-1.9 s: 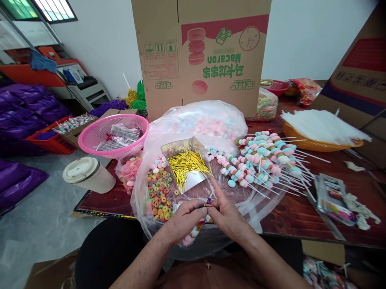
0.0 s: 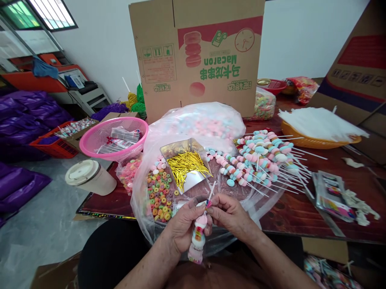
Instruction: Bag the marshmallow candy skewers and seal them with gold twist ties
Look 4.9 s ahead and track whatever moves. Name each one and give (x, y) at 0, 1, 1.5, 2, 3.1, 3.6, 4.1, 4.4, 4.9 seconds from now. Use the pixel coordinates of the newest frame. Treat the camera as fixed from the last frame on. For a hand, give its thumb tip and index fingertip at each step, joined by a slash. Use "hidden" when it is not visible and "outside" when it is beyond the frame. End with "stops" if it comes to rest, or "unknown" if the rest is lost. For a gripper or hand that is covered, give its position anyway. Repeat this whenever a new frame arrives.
bagged marshmallow skewer: (198, 238) (199, 224) (194, 197) (200, 215) hidden hidden hidden hidden hidden
left hand: (207, 206)/(207, 204) (209, 202)/(205, 202) (162, 171)/(192, 174) (178, 185)/(192, 203) (231, 216)/(231, 220) (204, 208)/(202, 193) (206, 194)/(205, 194) (206, 190)/(205, 189) (199, 184)/(197, 191)
right hand: (207, 207)/(211, 211) (208, 202)/(207, 211) (205, 214)/(204, 222) (206, 198)/(210, 208) (236, 222)/(226, 209) unknown

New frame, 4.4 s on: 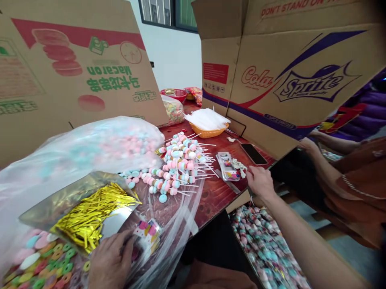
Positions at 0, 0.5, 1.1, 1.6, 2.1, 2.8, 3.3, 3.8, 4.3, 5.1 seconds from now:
clear printed candy bag: hidden hidden (109, 279) (120, 274) (88, 260) (89, 275) (120, 271) (85, 282) outside outside
pastel marshmallow skewer: hidden hidden hidden hidden hidden (155, 226) (146, 251) (145, 255) (78, 288) outside
left hand: (131, 239)/(132, 236) (110, 245)/(113, 254) (110, 286)/(112, 266) (116, 281)/(122, 282) outside/(82, 282) outside/(95, 284) (138, 286)/(132, 249) (155, 283)/(158, 230) (33, 262)/(48, 259) outside
right hand: (247, 172)/(248, 169) (239, 161)/(244, 164) (115, 270)/(125, 278) (117, 255)/(137, 262) (174, 165)/(178, 170) (186, 212)/(174, 212) (177, 237)/(166, 240) (161, 249)/(163, 256) (127, 287)/outside (130, 281)/(119, 275)

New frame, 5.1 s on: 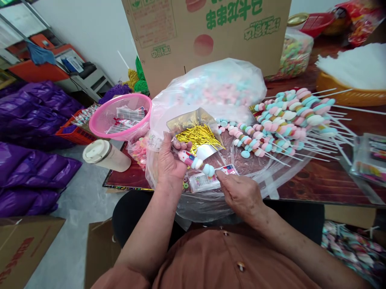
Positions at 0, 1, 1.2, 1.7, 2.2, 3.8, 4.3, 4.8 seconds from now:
clear printed candy bag: (179, 153) (174, 154) (174, 146) (189, 155) (197, 141) (198, 205) (183, 193) (172, 184)
pastel marshmallow skewer: (193, 162) (186, 161) (182, 153) (190, 157) (198, 143) (198, 205) (183, 193) (172, 184)
left hand: (166, 131)/(173, 136) (177, 136)/(185, 145) (179, 133)/(188, 143) (184, 138)/(196, 144) (217, 151)/(228, 169) (219, 185)/(211, 184) (204, 190)/(208, 187) (176, 169)/(175, 168)
right hand: (223, 181)/(213, 174) (218, 185)/(218, 192) (218, 184)/(221, 195) (218, 179)/(225, 194) (213, 182)/(208, 184) (224, 187)/(209, 187) (206, 186)/(214, 196) (200, 146)/(200, 148)

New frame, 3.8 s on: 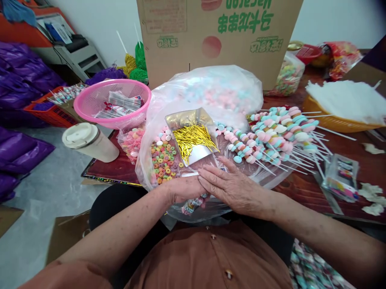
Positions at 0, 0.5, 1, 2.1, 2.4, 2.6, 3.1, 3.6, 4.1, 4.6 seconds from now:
clear printed candy bag: (192, 205) (177, 191) (165, 180) (175, 181) (182, 189) (187, 195) (193, 207) (198, 199) (206, 195) (202, 154)
pastel marshmallow skewer: (192, 205) (177, 191) (165, 180) (175, 181) (182, 189) (187, 195) (193, 207) (198, 199) (206, 195) (202, 156)
gold twist tie: hidden hidden hidden (190, 142) (185, 166) (190, 171) (202, 182) hidden hidden hidden
left hand: (215, 186)/(208, 184) (198, 189)/(202, 188) (171, 165)/(170, 164) (180, 163)/(179, 162) (191, 171)/(195, 174) (195, 175)/(199, 176) (206, 185)/(204, 180) (214, 171)/(212, 178) (132, 134)/(188, 152) (204, 164)/(208, 166)
right hand: (220, 188)/(204, 187) (201, 186)/(208, 197) (196, 145)/(195, 147) (193, 146)/(187, 139) (193, 170)/(189, 153) (197, 174)/(196, 152) (201, 187)/(204, 195) (208, 179)/(207, 182) (206, 179)/(212, 192) (205, 171)/(209, 182)

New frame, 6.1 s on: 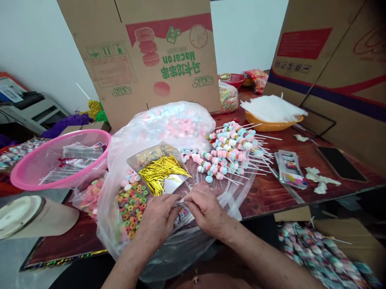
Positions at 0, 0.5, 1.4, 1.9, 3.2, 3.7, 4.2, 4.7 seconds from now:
clear printed candy bag: (180, 206) (185, 199) (168, 202) (175, 211) (168, 201) (159, 195) (165, 182) (167, 216)
pastel marshmallow skewer: hidden hidden (202, 191) (203, 201) (170, 202) (159, 194) (164, 181) (161, 208)
left hand: (182, 207)/(186, 205) (186, 212)/(186, 212) (161, 203)/(168, 205) (175, 203)/(173, 208) (164, 179)/(165, 184) (178, 188)/(179, 202) (178, 215)/(176, 207) (177, 215)/(177, 225)
right hand: (184, 202)/(183, 208) (188, 202)/(196, 212) (232, 192)/(221, 190) (232, 200)/(223, 200) (198, 223)/(203, 236) (188, 220)/(192, 233) (193, 205)/(197, 216) (181, 204)/(181, 205)

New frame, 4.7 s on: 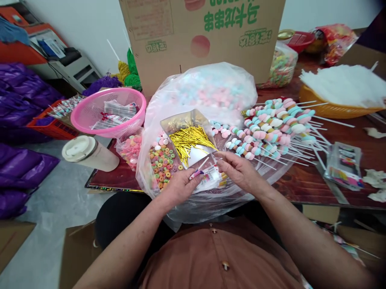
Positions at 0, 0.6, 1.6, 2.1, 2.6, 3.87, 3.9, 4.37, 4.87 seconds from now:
clear printed candy bag: (193, 177) (184, 200) (164, 189) (184, 191) (189, 204) (209, 159) (208, 156) (266, 182) hidden
pastel marshmallow skewer: (191, 168) (184, 200) (164, 189) (184, 191) (189, 204) (209, 160) (208, 158) (266, 182) hidden
gold twist tie: hidden hidden hidden (188, 172) (195, 181) hidden hidden hidden hidden
left hand: (204, 178)/(201, 186) (205, 183)/(199, 194) (168, 172)/(170, 176) (189, 174)/(194, 174) (197, 185)/(197, 189) (210, 175)/(215, 174) (210, 175)/(215, 174) (239, 197)/(233, 195) (207, 166)/(207, 166)
right hand: (212, 168)/(209, 170) (207, 178)/(200, 174) (195, 138)/(194, 142) (189, 175)/(192, 183) (197, 187)/(196, 195) (203, 182)/(210, 190) (201, 183)/(211, 191) (265, 195)/(265, 190) (323, 213)/(327, 206)

